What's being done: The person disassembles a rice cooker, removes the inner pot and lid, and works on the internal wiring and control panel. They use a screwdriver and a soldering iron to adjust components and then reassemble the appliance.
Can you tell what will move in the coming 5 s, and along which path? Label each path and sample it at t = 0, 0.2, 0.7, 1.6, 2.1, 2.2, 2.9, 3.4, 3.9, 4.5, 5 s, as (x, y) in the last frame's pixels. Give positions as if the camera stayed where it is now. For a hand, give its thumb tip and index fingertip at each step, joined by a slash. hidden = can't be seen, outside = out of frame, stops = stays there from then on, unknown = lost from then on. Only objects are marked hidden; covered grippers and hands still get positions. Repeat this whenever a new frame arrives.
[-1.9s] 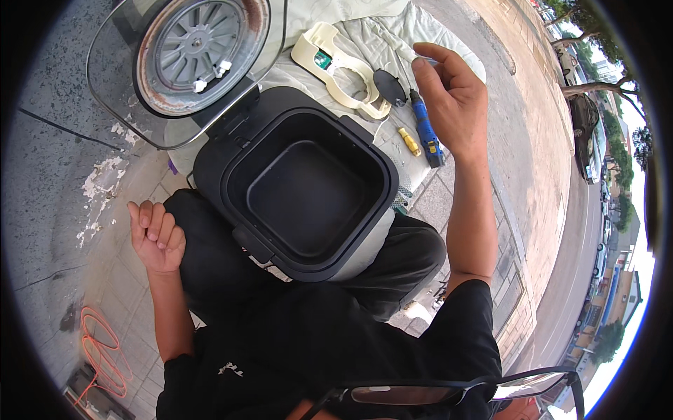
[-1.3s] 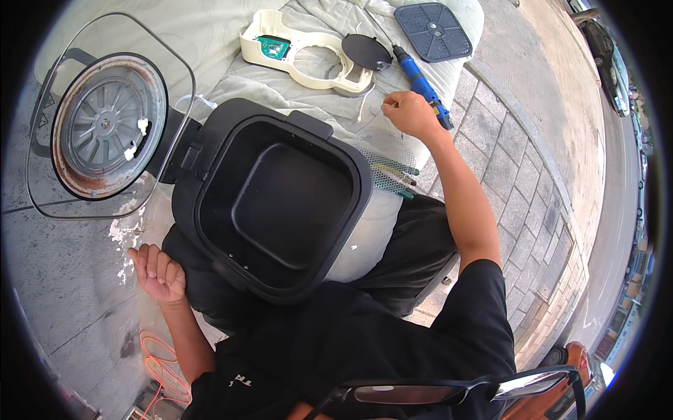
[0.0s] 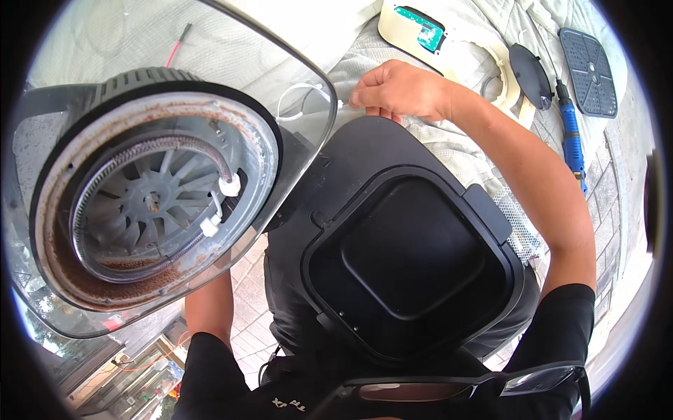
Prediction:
black and white cooker with hinged glass lid: (389, 247) (388, 251) (379, 252) (385, 259) (384, 254) (384, 254) (390, 251) (385, 258) (396, 245) (402, 248) (404, 247)
black-framed eyeglasses: (486, 382) (486, 382) (486, 382) (486, 382) (486, 382) (486, 382) (486, 382) (486, 382) (486, 382) (532, 416) hidden
left hand: (212, 164)/(222, 163) (219, 149)/(230, 147) (221, 155)/(233, 151) (226, 211)/(238, 205) (225, 209)/(238, 202) (225, 209)/(238, 202) (226, 203)/(241, 195) (224, 198)/(239, 189) (210, 191)/(228, 185) (203, 189)/(223, 182) (201, 174)/(223, 168)
right hand: (354, 102)/(364, 117) (368, 108)/(370, 115) (382, 101)/(382, 104) (409, 115)/(406, 115) (357, 111)/(350, 108) (356, 112)/(350, 109) (363, 117)/(359, 111) (484, 158)/(489, 155) (482, 161)/(481, 159) unknown

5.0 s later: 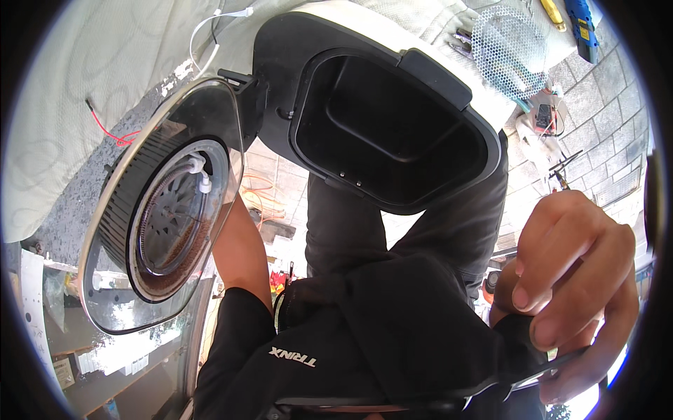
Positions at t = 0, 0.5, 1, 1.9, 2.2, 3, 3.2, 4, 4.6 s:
black and white cooker with hinged glass lid: (370, 113) (371, 117) (375, 118) (372, 149) (370, 150) (383, 145) (375, 145) (354, 113) (330, 81)
black-framed eyeglasses: (489, 393) (532, 55) outside stops
left hand: (185, 128)/(198, 110) (192, 123)/(202, 103) (214, 129)/(224, 108) (238, 131)/(249, 109) (242, 134)/(254, 111) (249, 133)/(262, 110) (249, 131)/(263, 107) (235, 106)/(249, 82) (218, 84)/(231, 59)
right hand: (533, 375)/(536, 398) (577, 127)/(567, 96) (501, 31)/(499, 3) (393, 124)/(400, 60) (398, 95)/(398, 54) (343, 15)/(355, 8) (389, 44)/(397, 43) outside outside

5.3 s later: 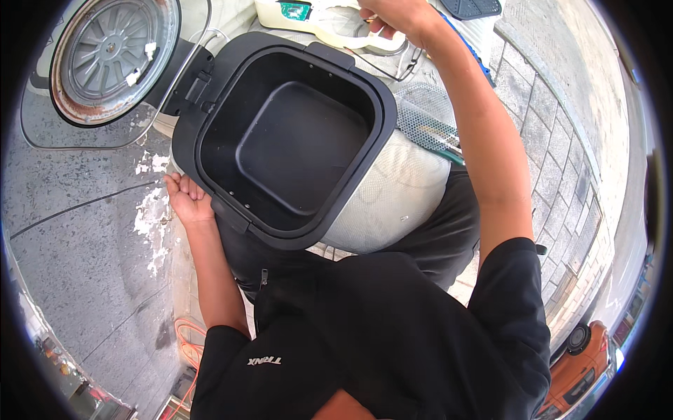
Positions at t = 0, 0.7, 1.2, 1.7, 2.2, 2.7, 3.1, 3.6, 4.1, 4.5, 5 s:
round perforated metal mesh guard: (429, 118) (429, 118) (429, 118) (426, 116) (423, 114) (414, 99) (431, 95) (439, 92) (207, 29) (155, 34) (151, 47)
left hand: (165, 173)/(177, 169) (366, 210)/(376, 225) (357, 174)/(372, 167) (358, 182)/(377, 153) (382, 213)/(398, 175) (379, 278)/(391, 241) (353, 284)/(361, 257) (335, 219)/(305, 161) (153, 107)/(141, 101) (100, 90)/(64, 123) (107, 87)/(81, 93)
right hand: (361, 8)/(366, 21) (399, 181)/(399, 175) (406, 168)/(400, 163) (456, 140)/(447, 135) (466, 137)/(462, 131) (448, 111)/(456, 119) (474, 125)/(470, 125) (514, 158)/(506, 157) (262, 13)/(267, 19) (202, 12)/(204, 19) (195, 20)/(201, 28)

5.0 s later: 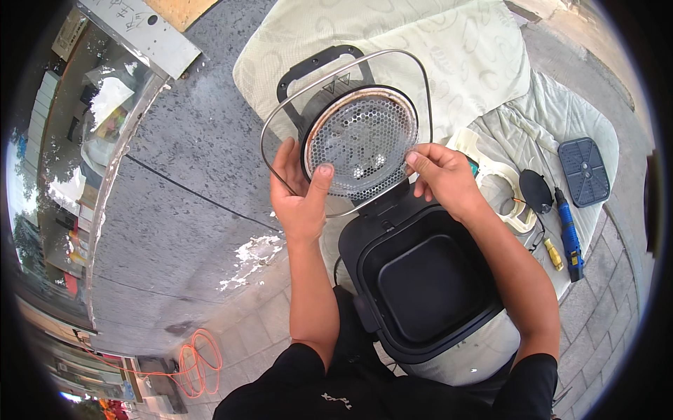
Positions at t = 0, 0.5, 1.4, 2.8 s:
round perforated metal mesh guard: (361, 148) (355, 143) (351, 143) (345, 142)
left hand: (327, 165)/(291, 142) (322, 164)/(287, 144) (317, 161)/(290, 144) (306, 161)/(281, 146)
right hand: (409, 156)/(407, 162) (405, 146)/(410, 152) (405, 141)/(408, 155) (395, 130)/(407, 143)

